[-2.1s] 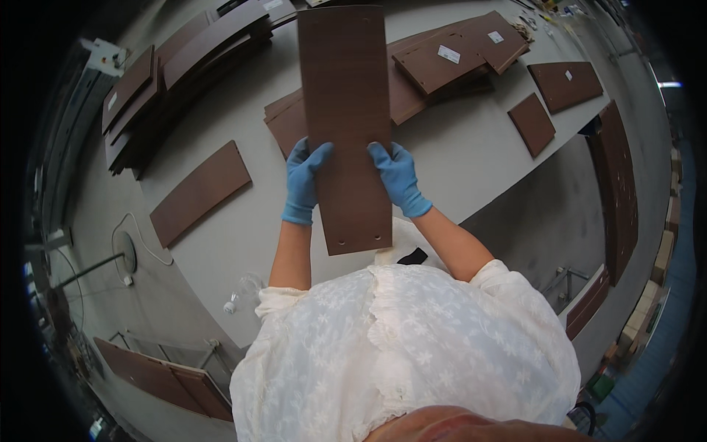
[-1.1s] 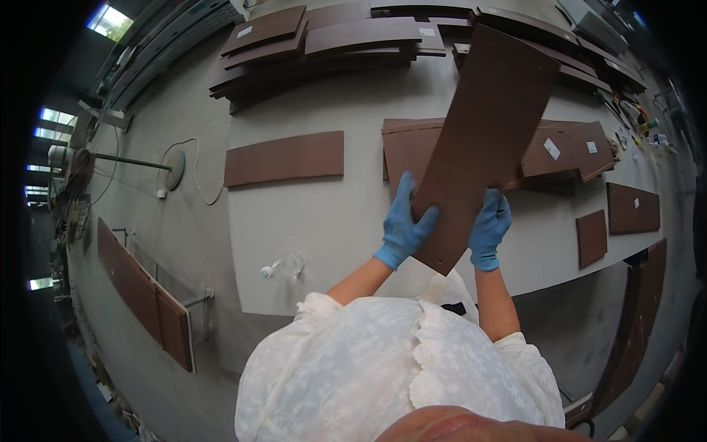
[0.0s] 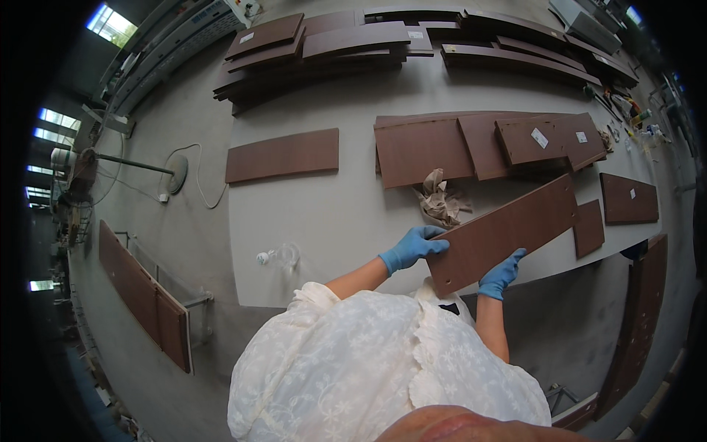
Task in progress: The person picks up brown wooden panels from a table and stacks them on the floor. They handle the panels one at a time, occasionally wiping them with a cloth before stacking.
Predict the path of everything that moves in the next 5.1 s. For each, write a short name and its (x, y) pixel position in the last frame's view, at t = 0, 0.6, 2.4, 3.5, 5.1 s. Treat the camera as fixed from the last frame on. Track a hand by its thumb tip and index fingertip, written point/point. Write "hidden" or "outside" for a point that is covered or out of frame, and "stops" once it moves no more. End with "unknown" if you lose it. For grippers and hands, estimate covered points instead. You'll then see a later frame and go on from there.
long narrow brown panel with drilled holes: (506, 233) (498, 254) (448, 254) (434, 258) (434, 258)
left hand: (447, 245)/(448, 236) (449, 257)/(445, 251) (355, 272)/(362, 277) (189, 274)/(194, 271) (256, 42)/(263, 41)
right hand: (523, 249)/(508, 241) (510, 258)/(500, 260) (454, 259)/(455, 254) (241, 274)/(241, 255) (246, 167)/(251, 173)

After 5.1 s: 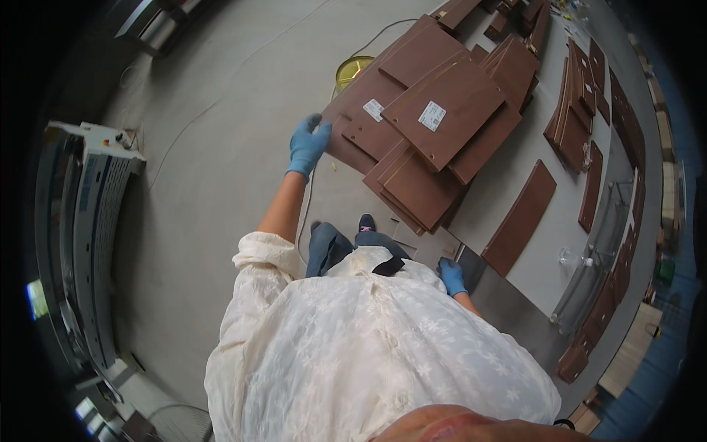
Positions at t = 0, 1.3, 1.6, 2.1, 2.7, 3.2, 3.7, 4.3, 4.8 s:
small plain brown panel: (420, 53) (425, 57) (423, 60) (401, 55) (398, 78) stops
large wide brown panel: hidden hidden hidden hidden hidden hidden (372, 82) (358, 85) (343, 77)
left hand: (326, 123)/(318, 117) (405, 72)/(389, 69) (398, 74)/(385, 72) (371, 62)/(371, 63) (355, 84)/(348, 84) (363, 93)/(357, 102) (364, 97)/(359, 105) (347, 85)/(344, 95) (318, 64)/(318, 69)
right hand: (440, 260)/(440, 260) (379, 256)/(372, 261) (367, 268)/(365, 272) (374, 263)/(371, 269) (359, 205)/(354, 212) (320, 116)/(339, 94) (340, 112)/(358, 95) (350, 105)/(364, 95) (358, 106)/(374, 98)

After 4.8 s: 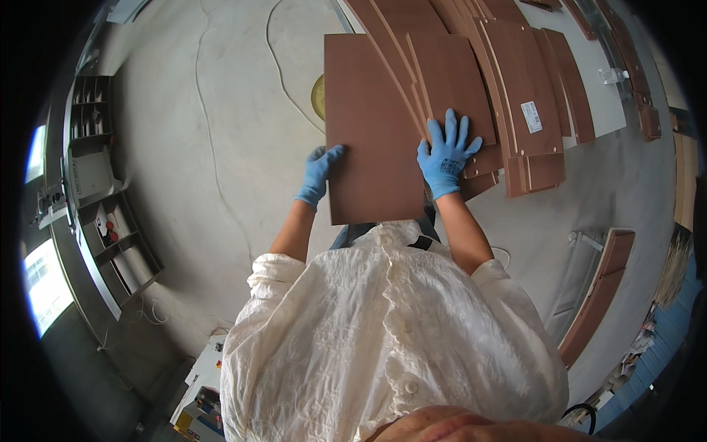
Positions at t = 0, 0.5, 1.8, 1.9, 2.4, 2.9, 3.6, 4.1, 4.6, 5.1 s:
large wide brown panel: (373, 130) (330, 142) (305, 137) (307, 145) (298, 158) (329, 76) (382, 56) (357, 105) (317, 106) (274, 150)
left hand: (340, 147)/(340, 148) (286, 157)/(289, 155) (350, 135)/(353, 95) (290, 76)/(275, 43) (297, 81)/(284, 33) (348, 152)/(328, 110) (326, 161)/(304, 135) (280, 108)/(294, 96) (261, 136)/(281, 126) (241, 170)/(245, 157)
right hand: (426, 142)/(432, 124) (426, 140)/(430, 123) (349, 164)/(337, 150) (350, 177)/(341, 166) (350, 204)/(339, 167) (375, 151)/(362, 127) (414, 132)/(408, 112) (406, 130)/(396, 123) (302, 262)/(283, 232) (425, 130)/(450, 109)

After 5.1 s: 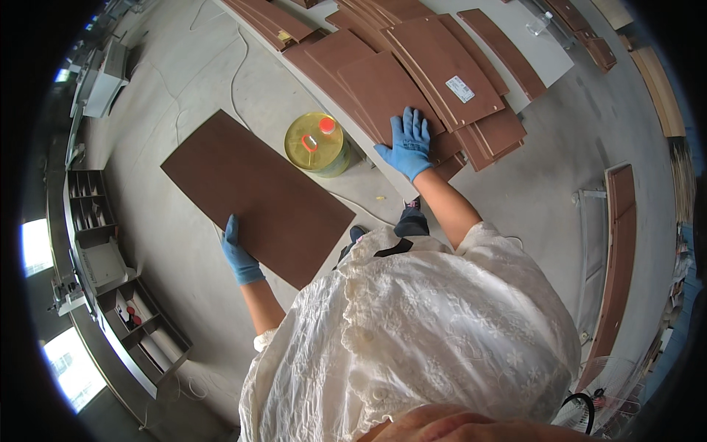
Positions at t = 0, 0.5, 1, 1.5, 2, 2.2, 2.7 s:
large wide brown panel: (257, 197) (267, 192) (270, 188) (268, 189) (274, 192) (286, 191) (290, 191)
bunch of brown panels with white label: (445, 71) (443, 64) (450, 58) (462, 20) outside outside outside
left hand: (233, 219)/(235, 209) (245, 212)/(249, 202) (249, 204)/(254, 197) (245, 205)/(251, 197) (254, 213)/(256, 206) (266, 216)/(267, 208) (270, 220)/(273, 212)
right hand: (381, 142)/(395, 116) (426, 103)/(436, 70) (453, 82)/(458, 58) (469, 47)/(472, 25) outside outside (389, 8)/outside

